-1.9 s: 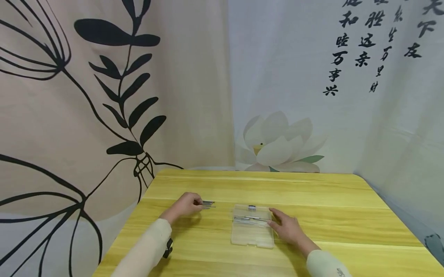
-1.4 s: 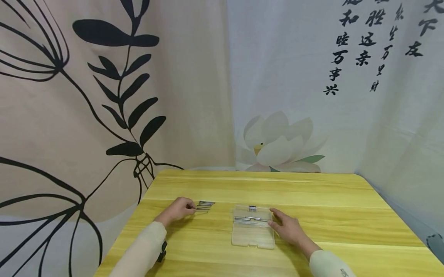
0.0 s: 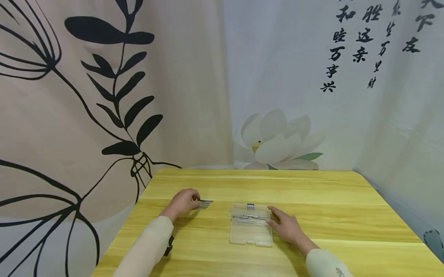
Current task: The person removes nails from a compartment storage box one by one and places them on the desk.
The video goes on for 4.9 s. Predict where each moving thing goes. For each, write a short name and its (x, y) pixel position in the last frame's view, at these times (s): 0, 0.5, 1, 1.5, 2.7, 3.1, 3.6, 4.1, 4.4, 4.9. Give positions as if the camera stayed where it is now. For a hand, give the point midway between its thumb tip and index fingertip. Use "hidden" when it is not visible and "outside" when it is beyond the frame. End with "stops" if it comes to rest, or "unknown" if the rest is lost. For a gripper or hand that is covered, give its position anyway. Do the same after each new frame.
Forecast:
left hand: (197, 202) (217, 200) (235, 204) (244, 210) (241, 216) (241, 217) (241, 217) (240, 218) (240, 218) (238, 212)

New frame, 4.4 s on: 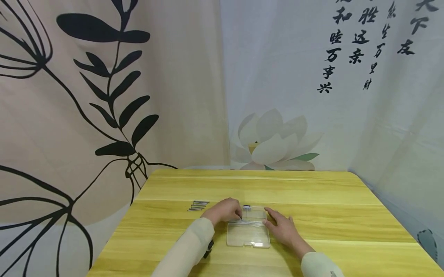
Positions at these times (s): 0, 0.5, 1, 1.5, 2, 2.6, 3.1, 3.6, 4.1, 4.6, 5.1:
thin silver nail: (246, 220) (244, 214) (238, 208) (224, 206) (201, 205) (194, 213) stops
left hand: (237, 219) (235, 213) (228, 208) (214, 206) (193, 205) (186, 213) (186, 212) (191, 206) (210, 202) (231, 205) (244, 212)

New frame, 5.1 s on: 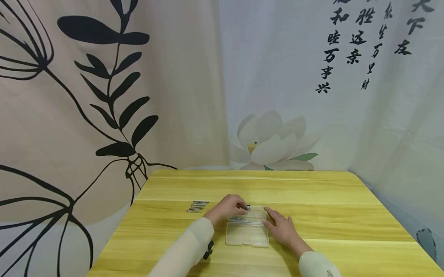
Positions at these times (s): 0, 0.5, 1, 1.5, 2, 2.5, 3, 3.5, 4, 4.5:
thin silver nail: hidden hidden hidden hidden hidden hidden (251, 219) (250, 217) (250, 209) (236, 204)
left hand: (243, 212) (246, 217) (246, 218) (246, 218) (246, 219) (246, 219) (242, 218) (239, 218) (240, 209) (226, 203)

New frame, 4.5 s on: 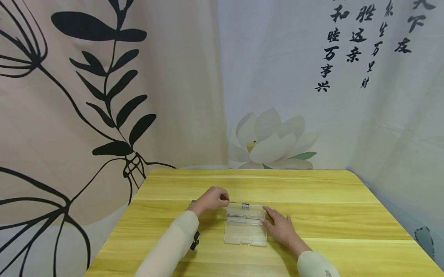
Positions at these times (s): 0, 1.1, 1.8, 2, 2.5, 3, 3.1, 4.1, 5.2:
thin silver nail: (234, 203) (197, 209) (193, 213) stops
left hand: (224, 202) (189, 210) (188, 212) (187, 211) (192, 207) (213, 202) (223, 203) (245, 214) (245, 218)

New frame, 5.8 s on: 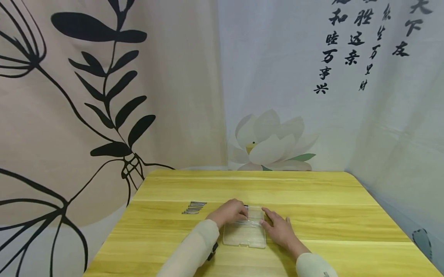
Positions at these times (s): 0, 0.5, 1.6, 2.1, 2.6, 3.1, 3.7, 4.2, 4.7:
thin silver nail: (250, 220) (247, 214) (213, 203) (194, 208) (190, 214) stops
left hand: (243, 220) (237, 214) (203, 204) (184, 207) (179, 213) (180, 215) (191, 202) (216, 202) (229, 211)

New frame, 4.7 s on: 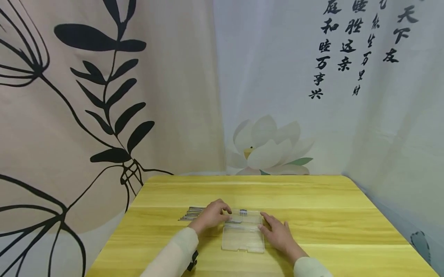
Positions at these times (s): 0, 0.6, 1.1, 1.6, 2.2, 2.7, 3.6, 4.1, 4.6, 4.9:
thin silver nail: hidden hidden hidden hidden (237, 222) (237, 222) (238, 215) (225, 208) (200, 209) (191, 214)
left hand: (228, 215) (228, 220) (230, 221) (230, 222) (230, 222) (228, 222) (232, 216) (217, 209) (194, 210) (184, 216)

